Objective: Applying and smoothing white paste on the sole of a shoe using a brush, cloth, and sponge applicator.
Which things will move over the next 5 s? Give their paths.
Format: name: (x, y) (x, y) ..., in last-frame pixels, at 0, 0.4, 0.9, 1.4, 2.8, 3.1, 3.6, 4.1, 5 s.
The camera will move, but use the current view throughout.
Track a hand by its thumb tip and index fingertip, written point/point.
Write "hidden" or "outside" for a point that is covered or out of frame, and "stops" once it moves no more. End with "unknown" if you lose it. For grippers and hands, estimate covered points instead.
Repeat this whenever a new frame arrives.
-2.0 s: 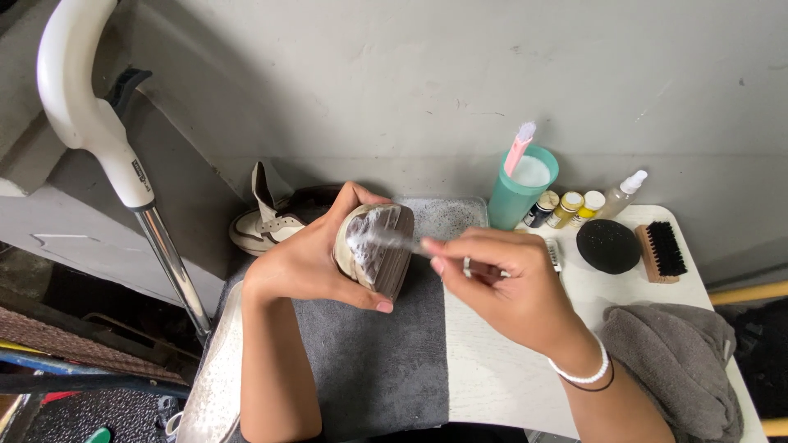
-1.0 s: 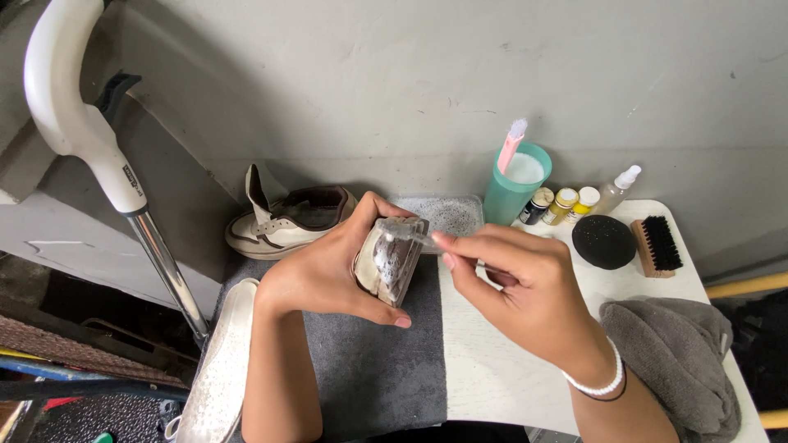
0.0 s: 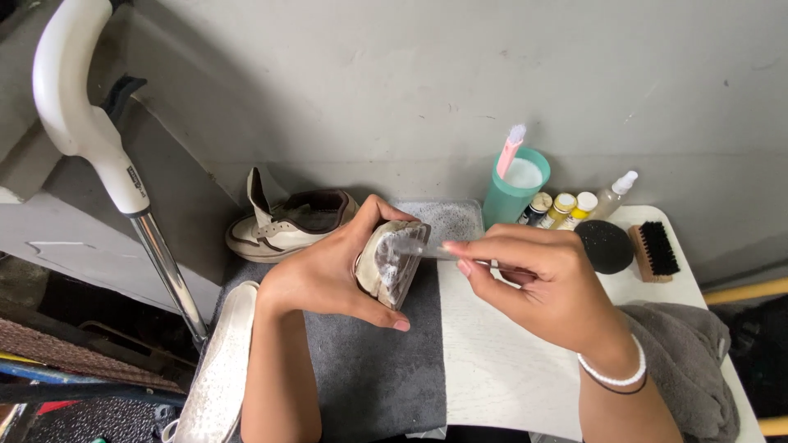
cream and brown sneaker: (390, 262) (390, 263) (390, 261) (387, 258) (377, 251) (375, 250) (372, 249) (370, 247) (375, 256)
clear toothbrush: (448, 255) (441, 254) (446, 253) (436, 257) (440, 252) (437, 254) (428, 269) (421, 273) (456, 227)
left hand: (403, 329)/(403, 234) (402, 330)/(400, 233) (402, 326)/(402, 234) (398, 322)/(397, 229) (390, 313)/(387, 219) (389, 310)/(383, 219) (386, 309)/(380, 219) (383, 308)/(377, 217) (391, 318)/(382, 227)
right hand: (463, 261)/(448, 243) (458, 266)/(439, 248) (462, 259)/(447, 242) (452, 271)/(434, 253) (449, 267)/(435, 261) (445, 269)/(428, 257) (436, 276)/(420, 265) (433, 283)/(416, 270) (465, 239)/(454, 223)

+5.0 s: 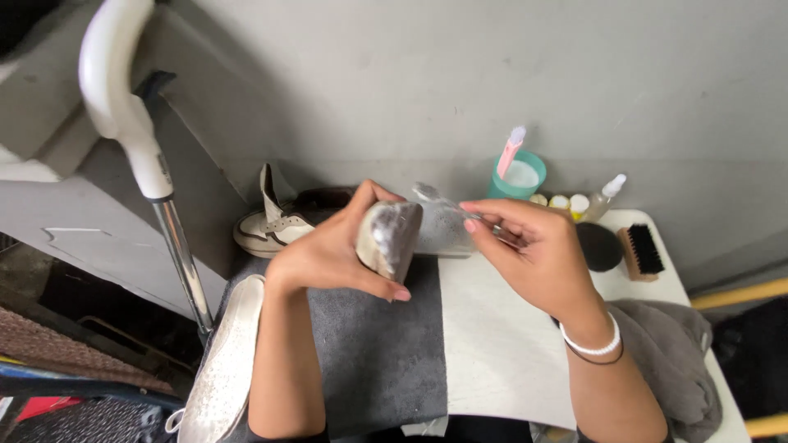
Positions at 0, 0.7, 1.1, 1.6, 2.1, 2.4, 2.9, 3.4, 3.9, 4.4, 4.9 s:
cream and brown sneaker: (389, 241) (360, 290) (353, 306) (357, 303) (359, 308) (361, 306) (360, 306) (359, 308) (369, 300) (388, 316) (387, 321)
clear toothbrush: (465, 213) (481, 270) (479, 277) (496, 255) (508, 259) (494, 259) (486, 262) (498, 283) stops
left hand: (404, 297)/(395, 215) (390, 346)/(358, 257) (382, 363)/(344, 270) (386, 364)/(348, 269) (388, 368)/(352, 270) (388, 366)/(351, 272) (386, 366)/(350, 270) (386, 368)/(348, 273) (395, 354)/(362, 264) (425, 365)/(387, 276) (426, 362)/(384, 277)
right hand: (473, 225)/(462, 211) (489, 281)/(482, 266) (490, 295)/(484, 283) (499, 264)/(496, 254) (515, 274)/(511, 261) (500, 269)/(499, 260) (491, 268)/(490, 258) (479, 312)/(494, 297) (490, 426)/(490, 409) (565, 388)/(553, 394) (559, 383)/(577, 360)

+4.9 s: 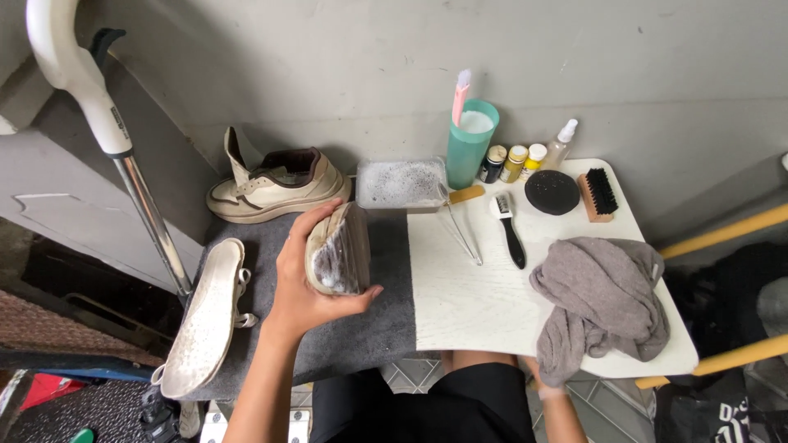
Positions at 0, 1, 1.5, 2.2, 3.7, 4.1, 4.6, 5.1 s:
cream and brown sneaker: (339, 251) (409, 313) (412, 315) (407, 303) (399, 279) (391, 281) (405, 285) (410, 290)
gray cloth: (600, 299) (589, 304) (569, 332) (547, 327) (536, 324) (550, 325) stops
left hand: (379, 288)/(332, 210) (440, 367)/(433, 289) (450, 371)/(438, 283) (442, 364)/(435, 269) (421, 337)/(418, 238) (412, 331)/(412, 238) (422, 337)/(427, 240) (433, 338)/(424, 241)
right hand: (531, 331)/(547, 309) (573, 346)/(575, 347) (467, 298)/(455, 281) (454, 356)/(440, 317) (452, 375)/(437, 348) (483, 299)/(474, 269) (452, 290)/(448, 267) (450, 312)/(454, 288)

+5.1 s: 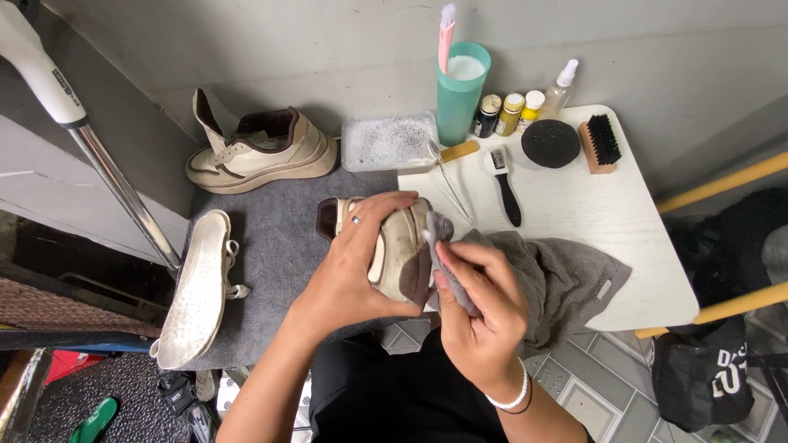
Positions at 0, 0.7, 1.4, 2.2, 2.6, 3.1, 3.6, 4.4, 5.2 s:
cream and brown sneaker: (396, 253) (379, 235) (384, 230) (373, 239) (396, 260) (407, 260) (402, 248) (370, 233) (373, 236)
gray cloth: (544, 283) (536, 282) (539, 282) (546, 286) (552, 283) (561, 284) (532, 284) (613, 277) (575, 305)
left hand: (423, 301)/(409, 200) (407, 285)/(389, 184) (412, 282)/(391, 180) (409, 292)/(383, 189) (418, 319)/(416, 215) (428, 316)/(428, 216) (413, 304)/(421, 202) (399, 281)/(382, 184) (401, 281)/(384, 187)
right hand: (438, 274)/(440, 249) (480, 260)/(473, 240) (429, 285)/(443, 273) (458, 267)/(467, 256) (459, 251)/(463, 233) (470, 259)/(473, 251) (511, 259)/(519, 248) outside (573, 142)/(587, 123)

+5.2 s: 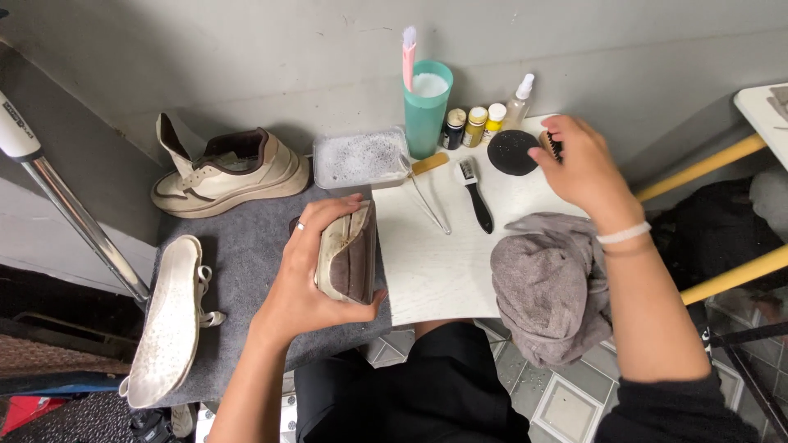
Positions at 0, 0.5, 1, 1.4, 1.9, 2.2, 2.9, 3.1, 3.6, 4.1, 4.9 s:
cream and brown sneaker: (346, 253) (318, 255) (301, 264) (299, 375) (298, 381) (281, 297) (307, 220) (310, 222) (314, 215) (310, 211) (300, 207)
round black sponge: (512, 153) (513, 152) (512, 190) (469, 328) (435, 334) (423, 292) (143, 243) (152, 241) (144, 235) (98, 167) (185, 261)
left hand: (378, 296)/(355, 205) (365, 294)/(318, 210) (347, 308)/(298, 214) (340, 412)/(291, 326) (344, 418)/(306, 323) (326, 338)/(286, 240) (369, 259)/(316, 174) (372, 256)/(320, 174) (370, 247)/(324, 170) (360, 248)/(309, 157) (350, 245)/(301, 169)
right hand: (534, 151)/(545, 132) (515, 160)/(550, 123) (517, 204)/(528, 182) (471, 334)/(475, 317) (441, 341)/(446, 312) (445, 291)/(457, 269) (317, 228)/(291, 205) (323, 228)/(293, 204) (309, 229)/(279, 228) (303, 189)/(298, 171) (305, 241)/(287, 232)

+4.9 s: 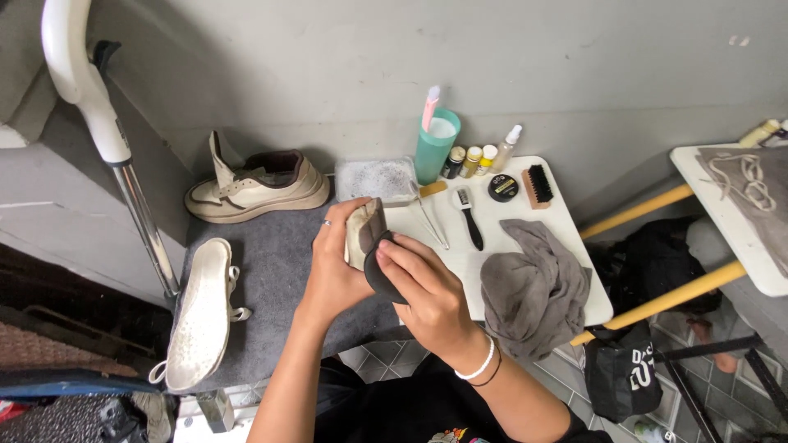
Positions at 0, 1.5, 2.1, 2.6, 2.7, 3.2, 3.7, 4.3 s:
cream and brown sneaker: (366, 234) (382, 238) (366, 211) (374, 236) (373, 237) (359, 234) (352, 237) (367, 232)
round black sponge: (385, 271) (419, 209) (394, 244) (410, 196) (407, 202) (413, 196) (396, 235) (400, 256)
left hand: (401, 265)/(370, 205) (413, 267)/(378, 200) (386, 232)/(363, 190) (403, 262)/(365, 199) (402, 263)/(364, 199) (393, 262)/(349, 201) (399, 266)/(347, 204) (410, 272)/(364, 204)
right hand: (386, 261)/(375, 254) (398, 211)/(411, 190) (395, 250)/(397, 223) (393, 196)/(402, 182) (390, 203)/(397, 189) (393, 197)/(403, 182) (383, 240)/(385, 222) (397, 246)/(379, 240)

